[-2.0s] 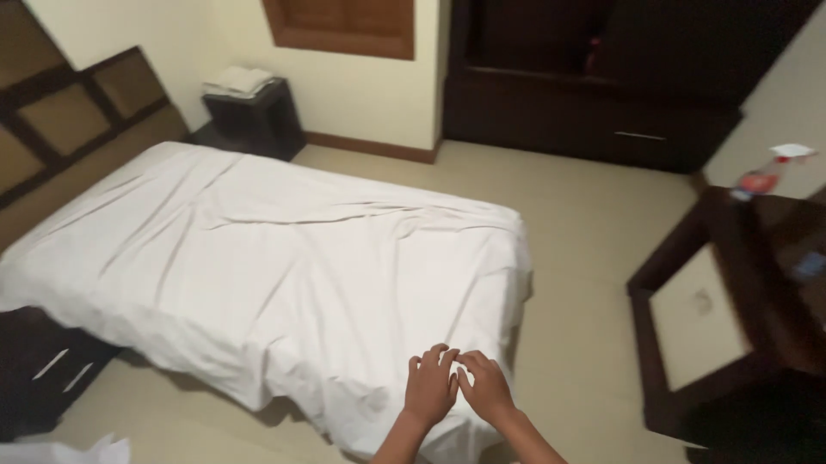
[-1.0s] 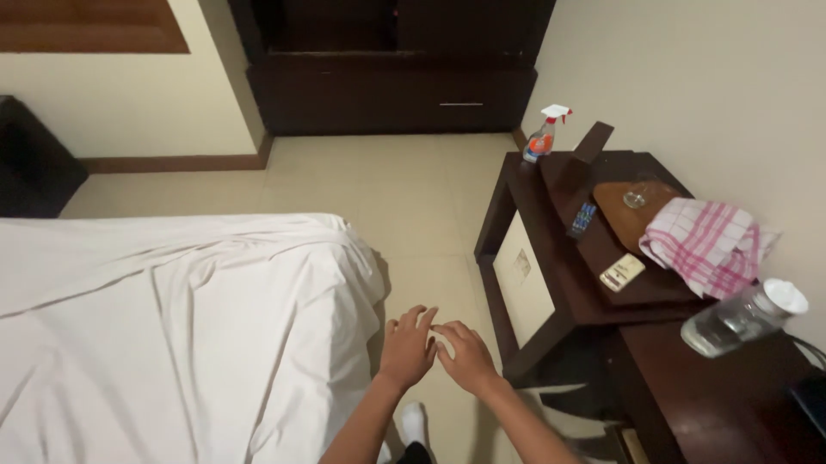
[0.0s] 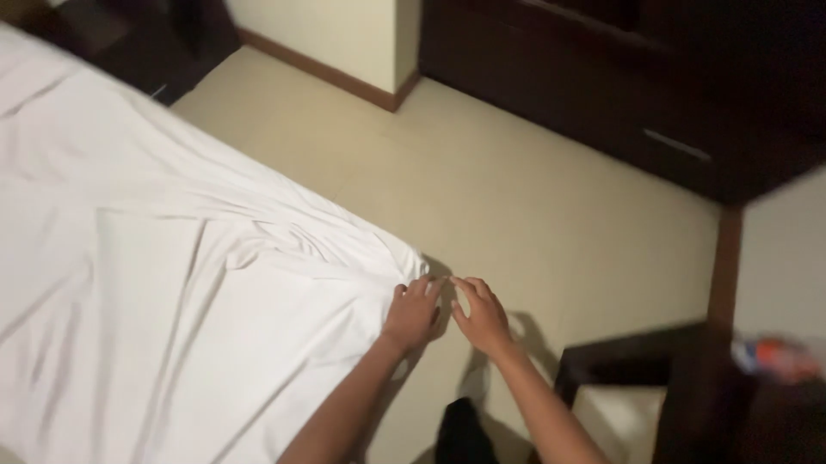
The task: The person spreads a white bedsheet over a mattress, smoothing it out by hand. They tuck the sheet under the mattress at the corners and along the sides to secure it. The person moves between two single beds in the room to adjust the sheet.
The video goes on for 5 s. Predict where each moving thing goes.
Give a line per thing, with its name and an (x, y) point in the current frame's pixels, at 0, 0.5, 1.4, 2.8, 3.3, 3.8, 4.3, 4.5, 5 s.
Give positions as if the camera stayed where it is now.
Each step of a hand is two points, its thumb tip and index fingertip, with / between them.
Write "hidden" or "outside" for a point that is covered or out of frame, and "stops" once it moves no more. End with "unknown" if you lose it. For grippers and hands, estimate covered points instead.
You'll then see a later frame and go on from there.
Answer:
white bedsheet: (136, 277) (136, 277) (320, 288) (401, 142) (422, 144) (427, 142) (388, 179) (190, 286) (190, 286)
left hand: (432, 312)/(436, 276) (428, 238)/(413, 208) (425, 238)/(420, 239) (549, 181)/(545, 180) (545, 191)/(537, 187) (577, 192)/(567, 192) (570, 201)/(565, 205) (561, 182)/(555, 188) (525, 132)/(515, 135)
right hand: (452, 308)/(449, 281) (435, 224)/(421, 202) (459, 203)/(436, 205) (494, 121)/(490, 122) (541, 152)/(543, 153) (520, 149)/(518, 154) (526, 165)/(522, 168) (522, 159)/(517, 163) (496, 131)/(490, 136)

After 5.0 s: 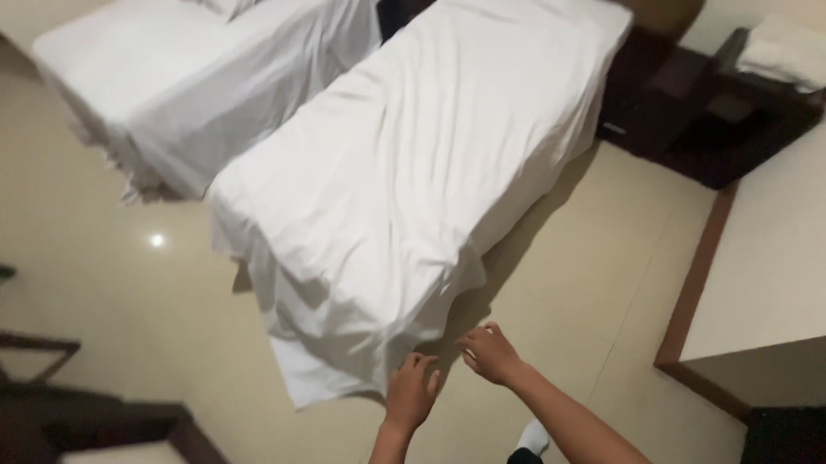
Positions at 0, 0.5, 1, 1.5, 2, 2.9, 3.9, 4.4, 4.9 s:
white bedsheet: (419, 168) (419, 168) (419, 168) (419, 168) (419, 168) (419, 168) (419, 168) (508, 83) (507, 90)
left hand: (438, 374)/(436, 360) (590, 222)/(586, 195) (691, 146)/(691, 122) (779, 56)/(789, 29) (792, 7)/outside outside (609, 31)/(597, 26) (606, 38)/(594, 33) (605, 46)/(594, 42)
right hand: (464, 355)/(459, 346) (591, 221)/(588, 210) (695, 148)/(692, 132) (774, 72)/(784, 50) (787, 17)/outside outside (612, 25)/(608, 19) (608, 27)/(608, 23) (634, 26)/(633, 25)

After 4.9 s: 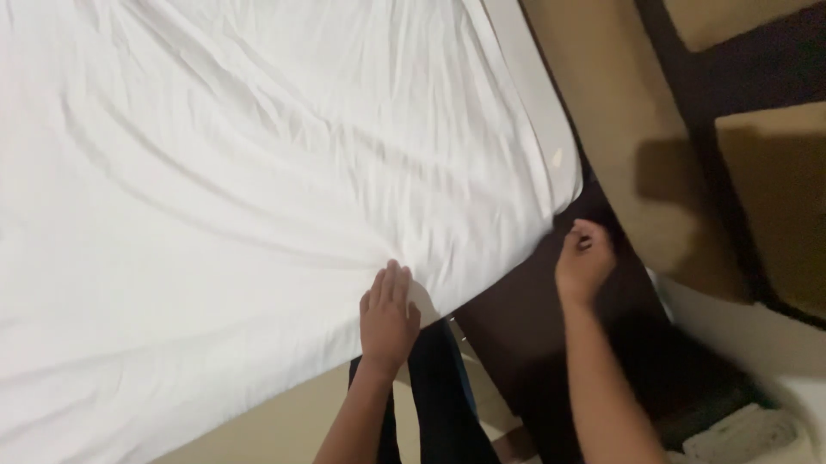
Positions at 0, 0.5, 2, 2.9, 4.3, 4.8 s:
white bedsheet: (245, 187) (134, 157) stops
left hand: (411, 305)/(403, 268) (312, 294)/(290, 260) (262, 413)/(271, 388) (256, 391)/(243, 357) outside outside
right hand: (574, 230)/(578, 222) (392, 307)/(394, 280) (330, 403)/(343, 375) (314, 346)/(311, 309) outside outside

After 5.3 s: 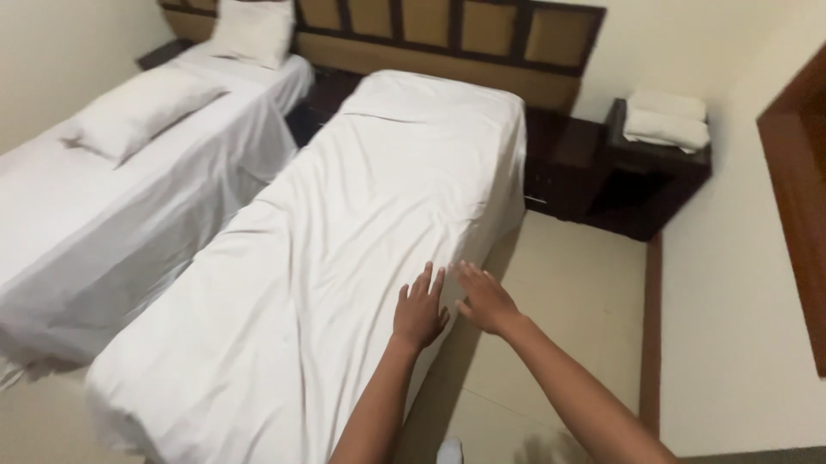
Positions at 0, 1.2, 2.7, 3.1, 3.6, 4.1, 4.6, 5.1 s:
white bedsheet: (342, 251) (342, 251) (342, 251) (342, 251) (180, 315) (169, 311) (169, 323) (153, 332)
left hand: (447, 312)/(440, 268) outside (45, 373)/(60, 344) (96, 363)/(101, 352) (100, 351)/(101, 342) (47, 389)/(50, 392) (72, 376)/(81, 363) (83, 349)/(86, 351)
right hand: (457, 302)/(454, 266) outside (70, 368)/(91, 341) (65, 389)/(97, 373) (47, 396)/(78, 374) (28, 411)/(57, 388) (42, 407)/(71, 387) (46, 401)/(65, 379)

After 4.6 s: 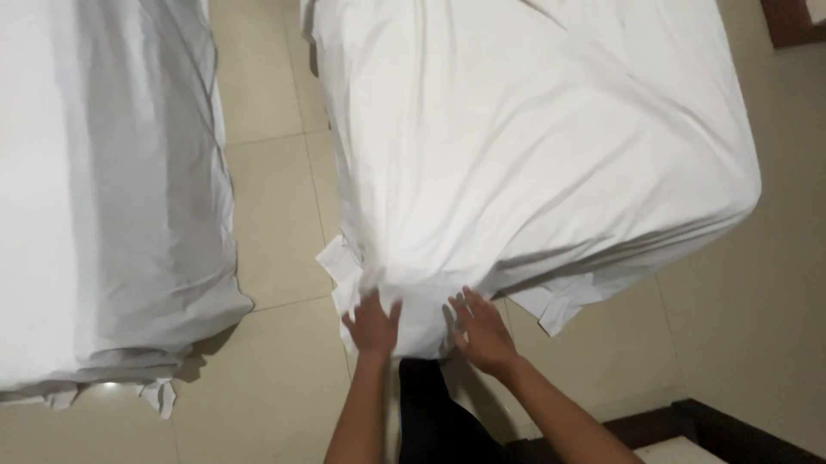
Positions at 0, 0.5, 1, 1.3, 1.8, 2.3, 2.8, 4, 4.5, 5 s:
white bedsheet: (523, 142) (516, 165) (528, 84) outside outside outside outside outside outside outside
left hand: (400, 302)/(375, 290) (384, 269)/(382, 271) (387, 348)/(380, 349) (336, 319)/(337, 322) (1, 207)/(3, 185) outside outside outside outside outside
right hand: (458, 334)/(453, 299) (456, 326)/(454, 293) (441, 352)/(435, 309) (398, 328)/(388, 279) (136, 235)/(95, 159) (5, 52)/outside outside outside outside outside

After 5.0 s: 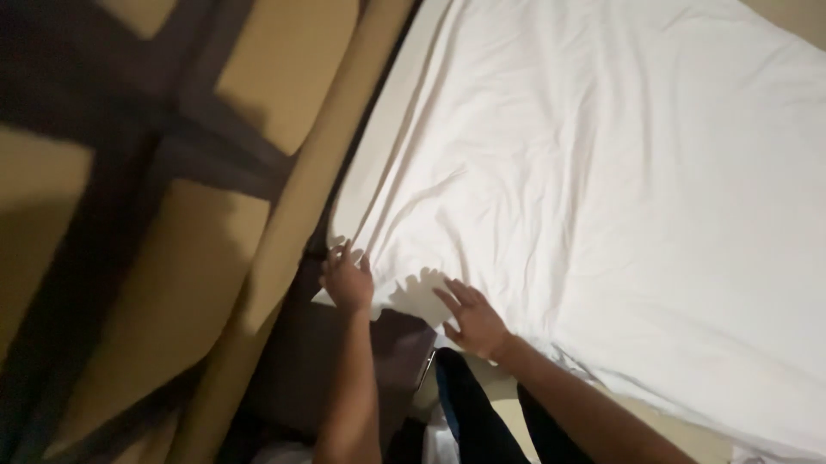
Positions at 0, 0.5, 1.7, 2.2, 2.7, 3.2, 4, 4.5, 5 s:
white bedsheet: (613, 200) (563, 202) (560, 229) (556, 241) (574, 248) (580, 255) (580, 255) (592, 252) (594, 256)
left hand: (364, 257)/(348, 242) (320, 232)/(313, 233) (386, 321)/(391, 302) (363, 312)/(363, 306) (382, 365)/(382, 357) (434, 288)/(438, 263) stops
right hand: (445, 326)/(436, 286) (438, 309)/(435, 275) (453, 309)/(440, 298) (482, 314)/(462, 301) (502, 339)/(502, 324) (490, 298)/(511, 292) (488, 282)/(501, 277) (501, 265)/(504, 263) (494, 262)/(504, 263)

